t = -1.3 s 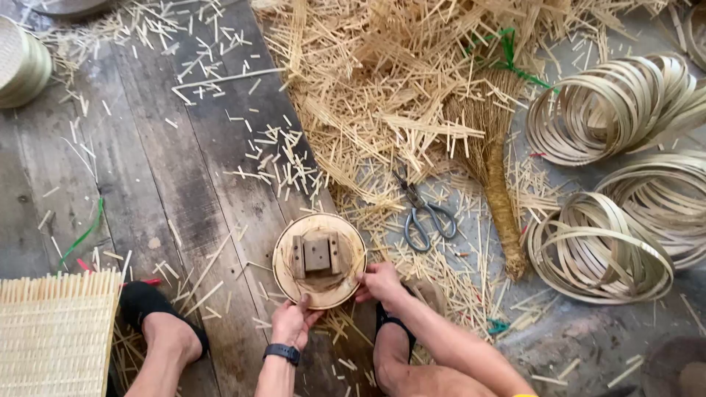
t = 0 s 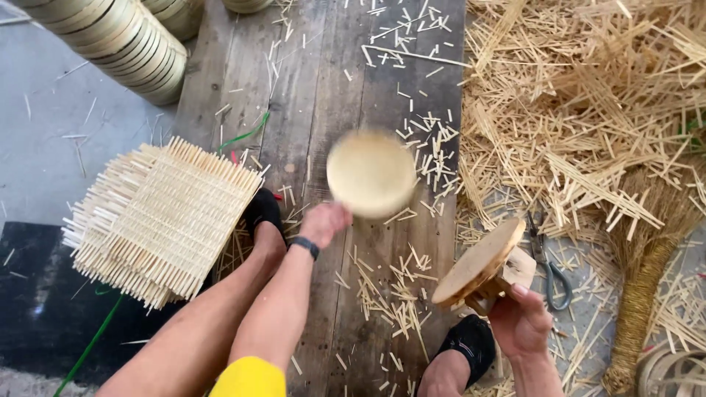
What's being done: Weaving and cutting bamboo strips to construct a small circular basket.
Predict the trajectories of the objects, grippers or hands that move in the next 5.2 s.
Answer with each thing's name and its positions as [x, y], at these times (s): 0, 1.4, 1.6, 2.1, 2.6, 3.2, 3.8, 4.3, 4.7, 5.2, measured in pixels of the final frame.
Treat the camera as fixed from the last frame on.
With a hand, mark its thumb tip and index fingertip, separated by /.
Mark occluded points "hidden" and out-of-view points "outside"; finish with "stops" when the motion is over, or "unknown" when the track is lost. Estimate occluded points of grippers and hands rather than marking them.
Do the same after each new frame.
round wooden mold with handle: [481, 268] [410, 252] hidden hidden hidden hidden hidden hidden hidden hidden
small round bamboo basket: [371, 173] [392, 12] stops
woven bamboo mat: [184, 217] [304, 183] [404, 253] [389, 255] [391, 255] [379, 237] [416, 242] stops
thin bamboo hoop: hidden hidden hidden hidden hidden outside outside [541, 370] [519, 343] [481, 251]
thin bamboo hoop: hidden hidden hidden hidden hidden hidden [497, 316] [509, 308] [519, 302] [531, 293]
left hand: [338, 203]/[343, 205] [324, 210]/[339, 197] [383, 299]/[411, 296] [343, 250]/[339, 247] [352, 254]/[351, 244] [340, 234]/[310, 212] [381, 198]/[359, 174] [514, 216]/[492, 277] [465, 209]/[456, 266] [411, 172]/[410, 198]
right hand: [518, 290]/[494, 269] [493, 262]/[466, 258] [457, 269]/[456, 262] [436, 269]/[436, 263] [523, 276]/[538, 274] outside outside [513, 279]/[520, 275] [485, 269]/[496, 261] [569, 189]/[554, 222]

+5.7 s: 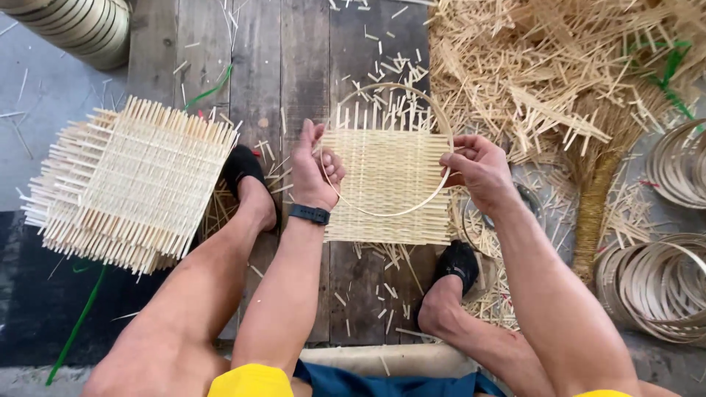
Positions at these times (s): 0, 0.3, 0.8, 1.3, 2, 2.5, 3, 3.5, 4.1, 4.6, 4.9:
woven bamboo mat: [386, 183] [386, 183] [386, 183] [386, 183] [386, 183] [376, 168] [355, 184] [351, 189] [359, 192] [401, 129] [388, 154]
thin bamboo hoop: [387, 149] [376, 186] [369, 187] [370, 187] [368, 191] [371, 187] [360, 195] [356, 195] [361, 195] [386, 139] [370, 166]
left hand: [308, 124]/[327, 137] [326, 182]/[326, 181] [321, 185]/[318, 179] [322, 190]/[319, 183] [321, 191]/[317, 187] [357, 144]/[361, 140] [353, 144]/[348, 148] [353, 145]/[341, 157] [343, 148]/[332, 161] [375, 154]/[364, 144] [366, 213]/[370, 203]
right hand: [443, 155]/[442, 147] [421, 182]/[424, 176] [414, 184]/[420, 182] [413, 186]/[418, 183] [413, 188]/[417, 183] [336, 228]/[341, 191] [363, 148]/[359, 143] [371, 154]/[371, 150] [392, 147]/[395, 153] [479, 232]/[487, 225] [479, 248]/[477, 240]

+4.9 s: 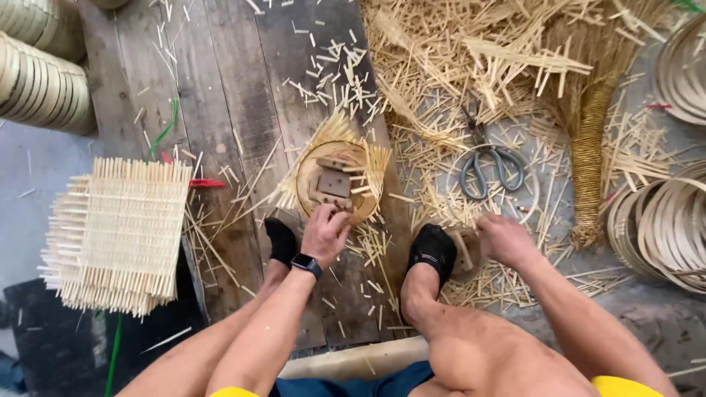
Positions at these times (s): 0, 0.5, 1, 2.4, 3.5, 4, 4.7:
round wooden mold with handle: [335, 182] [349, 201] [355, 198] [364, 205] [368, 210] [360, 209] [370, 213]
woven bamboo mat: [338, 171] [345, 194] [353, 195] [362, 203] [365, 206] [356, 206] [367, 212]
thin bamboo hoop: [338, 180] [345, 199] [353, 199] [362, 207] [366, 211] [356, 207] [367, 212]
thin bamboo hoop: [493, 190] [605, 116] stops
metal scissors: [485, 158] [485, 158] [501, 196] [444, 193] [422, 183] [436, 188] [419, 184]
left hand: [346, 229]/[346, 218] [369, 223]/[346, 169] [385, 210]/[340, 169] [378, 237]/[368, 182] [373, 231]/[375, 185] [356, 236]/[378, 188] [377, 245]/[380, 209]
right hand: [484, 236]/[480, 227] [505, 202]/[520, 187] [503, 227]/[507, 224] [453, 194]/[463, 189] [441, 185]/[443, 165] [441, 181]/[453, 184] [430, 198]/[438, 169]

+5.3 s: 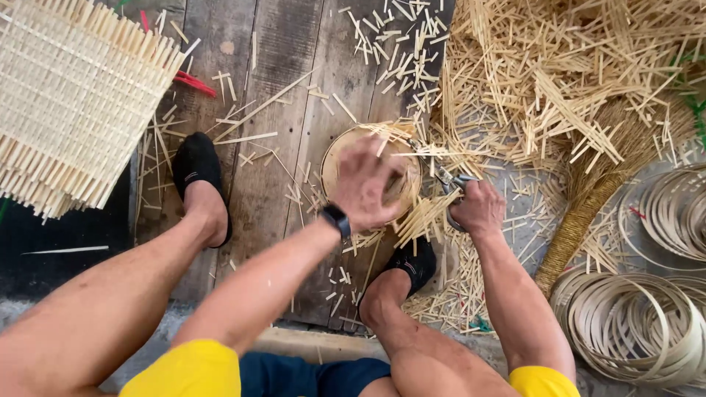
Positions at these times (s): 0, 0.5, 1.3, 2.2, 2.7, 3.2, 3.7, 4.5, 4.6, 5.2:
round wooden mold with handle: [372, 174] [382, 175] [379, 178] [384, 176] [379, 184] [378, 184] [369, 181] [375, 167] [377, 160] [366, 177]
woven bamboo mat: [372, 174] [379, 176] [376, 178] [380, 177] [379, 184] [379, 184] [372, 181] [380, 169] [381, 162] [363, 182]
thin bamboo hoop: [372, 174] [379, 176] [376, 178] [380, 177] [379, 184] [379, 184] [372, 181] [380, 169] [381, 162] [363, 182]
metal scissors: [450, 184] [460, 186] [451, 180] [457, 184] [507, 182] stops
left hand: [398, 206]/[399, 160] [373, 196]/[384, 150] [376, 199]/[387, 156] [391, 194]/[377, 153] [405, 150]/[394, 131] [402, 149]/[397, 134] [332, 145]/[325, 142] [347, 206]/[353, 208] [349, 200]/[355, 200] [305, 158]/[323, 161]
right hand: [457, 195]/[467, 192] [468, 199]/[477, 194] [462, 195]/[469, 192] [471, 193]/[476, 197] [412, 228]/[428, 216] [417, 193]/[420, 192] [406, 208]/[411, 208] [395, 206]/[388, 208] [394, 206]/[389, 208] [344, 188]/[398, 154]

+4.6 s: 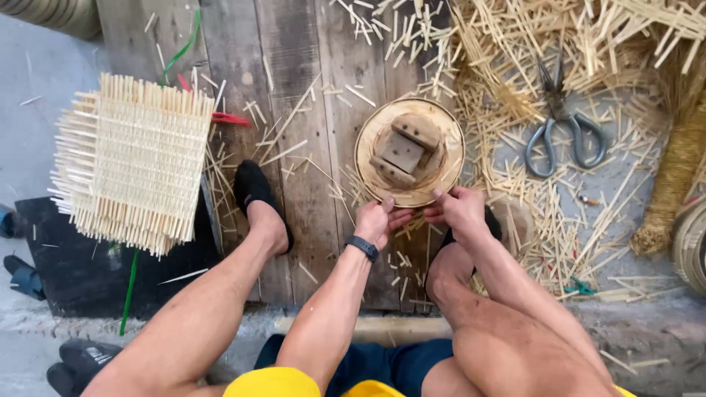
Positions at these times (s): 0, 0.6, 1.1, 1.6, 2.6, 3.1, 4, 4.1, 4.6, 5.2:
round wooden mold with handle: [408, 151] [393, 172] [397, 163] [417, 168] [445, 179] [387, 156] hidden hidden hidden hidden
woven bamboo mat: [409, 152] [394, 177] [385, 161] [402, 157] outside hidden hidden hidden hidden hidden
thin bamboo hoop: [409, 152] [394, 177] [385, 161] [404, 157] outside hidden hidden hidden hidden hidden
woven bamboo mat: [150, 160] [150, 160] [150, 160] [150, 160] [150, 160] [150, 160] [383, 148] [382, 147] [394, 146] [397, 150]
left hand: [391, 197]/[398, 195] [334, 170]/[353, 168] [341, 185]/[348, 165] [377, 159]/[378, 140] [362, 122]/[369, 143] [285, 146]/[266, 125] [389, 223]/[397, 202] [377, 192]/[369, 172] [335, 154]/[332, 145] [309, 127]/[259, 108]
right hand: [436, 192]/[433, 195] [370, 189]/[414, 142] [387, 167]/[437, 142] [423, 166]/[426, 157] [475, 177]/[456, 166] [426, 181]/[421, 167] [439, 161]/[440, 156] [436, 160]/[439, 153] [478, 160]/[488, 152] outside

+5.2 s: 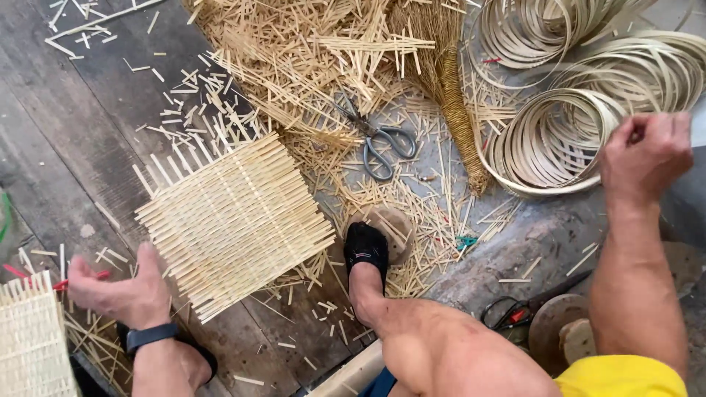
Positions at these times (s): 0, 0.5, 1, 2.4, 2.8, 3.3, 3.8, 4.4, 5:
woven bamboo mat: [235, 224] [235, 224] [235, 224] [235, 224] [235, 224] [235, 224] [239, 216] [244, 237] [251, 243]
thin bamboo hoop: [548, 138] [319, 142] [268, 206] [248, 214] [259, 211] [270, 211] [259, 222] [264, 245] [261, 243]
left hand: [149, 248]/[80, 259] [238, 178]/[255, 163] [185, 217]/[204, 210] [208, 240]/[200, 242] [217, 240]/[210, 243] [223, 237]/[216, 240] [229, 197]/[221, 194] [231, 205]/[231, 200] [222, 190]/[222, 198]
right hand: [642, 137]/[636, 139] [377, 102]/[386, 105] [303, 132]/[306, 160] [282, 182]/[287, 178] [290, 180]/[295, 173] [302, 180]/[302, 174] [253, 283]/[229, 240] [253, 222]/[240, 211] [241, 187]/[247, 187]

